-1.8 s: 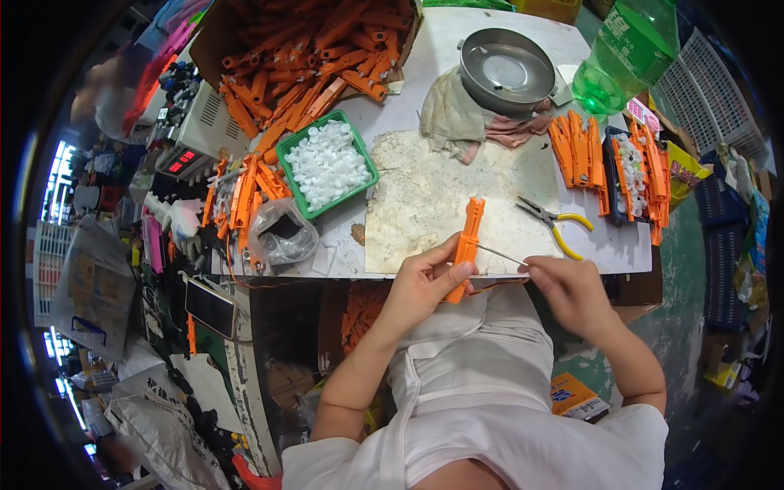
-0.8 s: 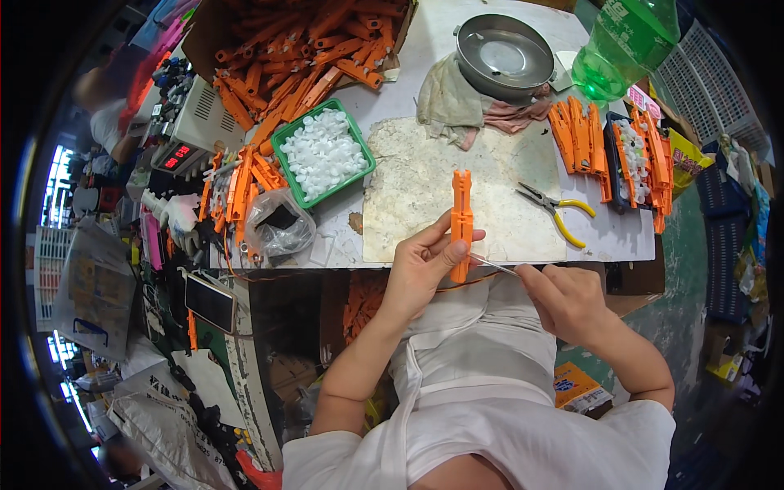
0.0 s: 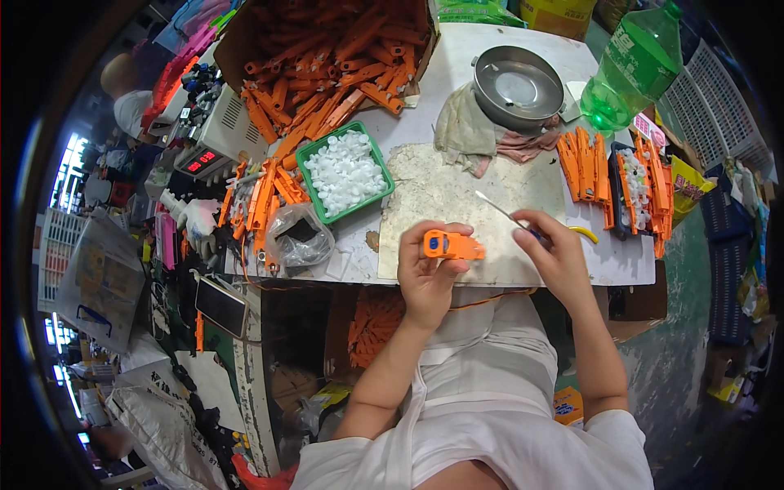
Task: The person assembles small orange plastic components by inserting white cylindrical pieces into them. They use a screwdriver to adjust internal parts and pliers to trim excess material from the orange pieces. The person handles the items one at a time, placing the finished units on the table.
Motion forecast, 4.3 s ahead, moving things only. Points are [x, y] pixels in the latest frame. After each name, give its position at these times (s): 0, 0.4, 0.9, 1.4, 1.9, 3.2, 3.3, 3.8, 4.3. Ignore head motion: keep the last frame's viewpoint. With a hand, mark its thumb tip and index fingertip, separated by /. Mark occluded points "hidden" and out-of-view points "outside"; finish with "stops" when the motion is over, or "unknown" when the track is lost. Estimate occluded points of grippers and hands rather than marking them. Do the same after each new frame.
orange plastic housing with inner mechanism: [451, 246] [469, 252] [479, 249] [483, 249] [484, 247] [490, 236] [489, 238] [492, 241] [468, 217]
blue-handled screwdriver: [517, 222] [522, 259] [529, 260] [536, 257] [542, 264] [540, 263] [538, 264] [536, 266] [548, 257]
left hand: [464, 265]/[448, 228] [476, 268]/[465, 236] [480, 266]/[482, 227] [478, 263]/[488, 227] [481, 261]/[487, 226] [486, 255]/[488, 216] [486, 256]/[486, 216] [483, 256]/[493, 221] [478, 223]/[467, 186]
right hand: [520, 230]/[516, 219] [544, 280]/[537, 255] [553, 280]/[543, 257] [556, 278]/[547, 254] [559, 285]/[554, 262] [562, 280]/[555, 261] [559, 283]/[553, 263] [556, 288]/[548, 265] [561, 275]/[555, 254]

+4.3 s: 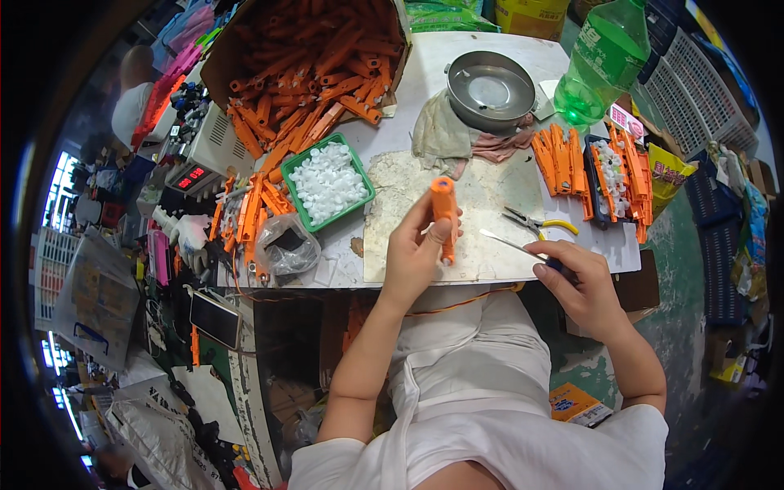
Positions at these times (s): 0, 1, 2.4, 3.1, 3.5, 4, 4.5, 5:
orange plastic housing with inner mechanism: [445, 218] [461, 247] [459, 248] [454, 242] [443, 239] [435, 225] [452, 251] [451, 255]
orange plastic cover half: hidden hidden hidden hidden hidden hidden [451, 217] [471, 205]
blue-handled screwdriver: [524, 250] [509, 249] [506, 272] [500, 280] [494, 281] [505, 184] stops
left hand: [454, 223]/[443, 190] [470, 255]/[452, 205] [470, 254]/[444, 208] [462, 251]/[441, 205] [451, 245]/[429, 206] [439, 236]/[415, 207] [401, 249]/[385, 223] [427, 268]/[422, 251]
right hand: [539, 266]/[531, 247] [530, 256]/[520, 257] [524, 276]/[515, 278] [517, 283]/[509, 284] [519, 300]/[511, 289] [459, 253]/[459, 225] [474, 238]/[470, 214] [484, 250]/[483, 241]

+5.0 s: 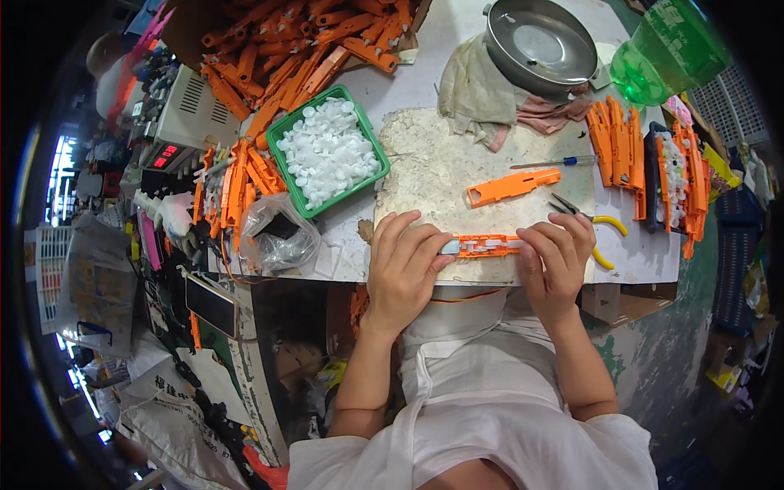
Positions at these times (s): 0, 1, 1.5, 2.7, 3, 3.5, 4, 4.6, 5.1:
small white plastic piece: hidden hidden hidden hidden hidden [482, 279] [584, 295] hidden hidden
left hand: [451, 258]/[446, 237] [475, 262]/[477, 251] [473, 256]/[475, 246] [471, 252]/[471, 242] [465, 252]/[468, 241] [472, 285]/[469, 277] [570, 291]/[573, 288] [668, 179]/[676, 162] [281, 174]/[273, 164]

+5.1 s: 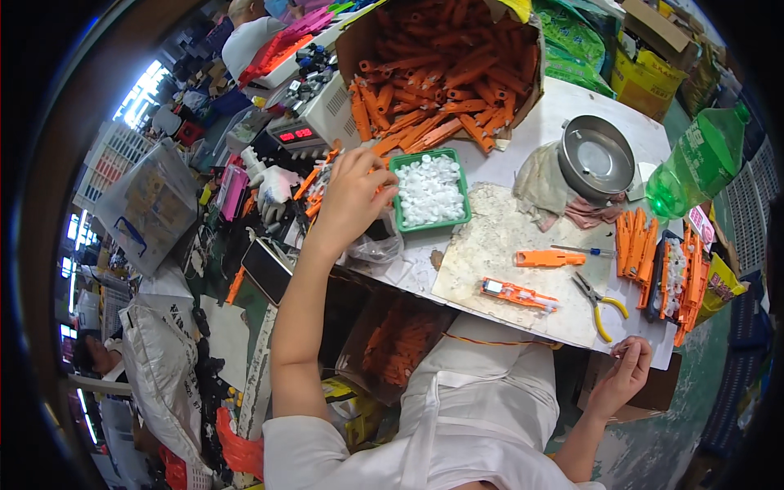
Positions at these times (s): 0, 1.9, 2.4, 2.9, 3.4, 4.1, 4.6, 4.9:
left hand: [394, 192]/[391, 182] [454, 207]/[452, 200] [451, 207]/[451, 202] [449, 207]/[449, 203] [445, 204]/[442, 200] [449, 209]/[448, 206] [448, 212]/[453, 199] [446, 202]/[451, 183]
right hand: [637, 344]/[627, 346] [591, 335]/[585, 341] [590, 335]/[584, 341] [588, 338]/[584, 342] [587, 338]/[584, 343] [582, 334]/[579, 339] [581, 331]/[577, 337] [582, 329]/[578, 333]

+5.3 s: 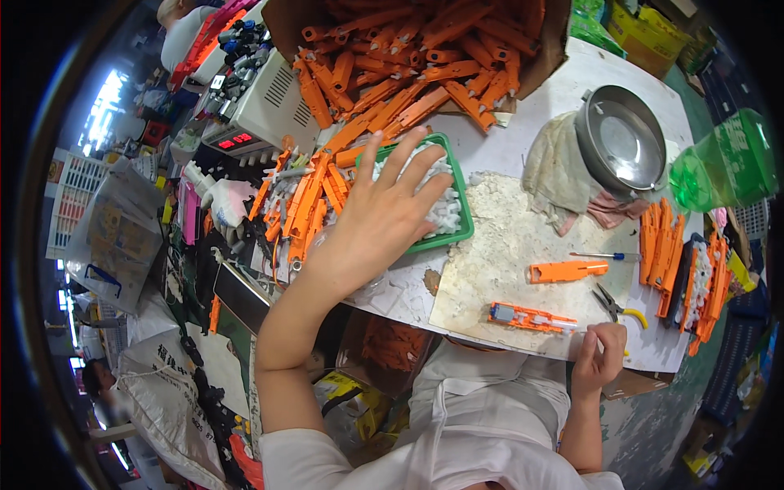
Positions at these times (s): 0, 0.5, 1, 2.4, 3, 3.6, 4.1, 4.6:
left hand: [429, 226]/[445, 184] [419, 228]/[441, 199] [404, 220]/[420, 166] [409, 226]/[401, 196] [414, 235]/[397, 206] [399, 238]/[387, 211] [370, 207]/[378, 197] [370, 195]/[378, 195]

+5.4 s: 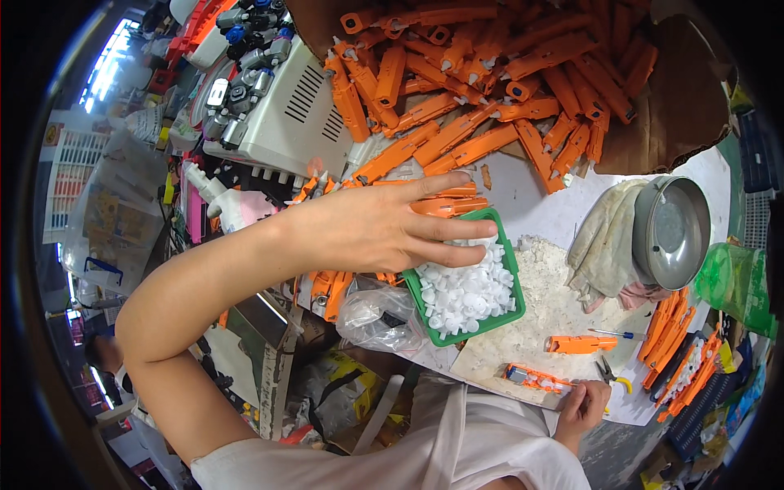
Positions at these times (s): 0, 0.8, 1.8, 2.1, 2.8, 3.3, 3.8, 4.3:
green basket of white pieces: [464, 277] [465, 279] [463, 278] [463, 274] [473, 292] stops
left hand: [389, 253]/[402, 251] [408, 253]/[414, 254] [395, 250]/[396, 246] [403, 249]/[409, 244] [531, 449]/[533, 440] [536, 444]/[537, 438] [530, 439]/[531, 433] [527, 436]/[526, 428]

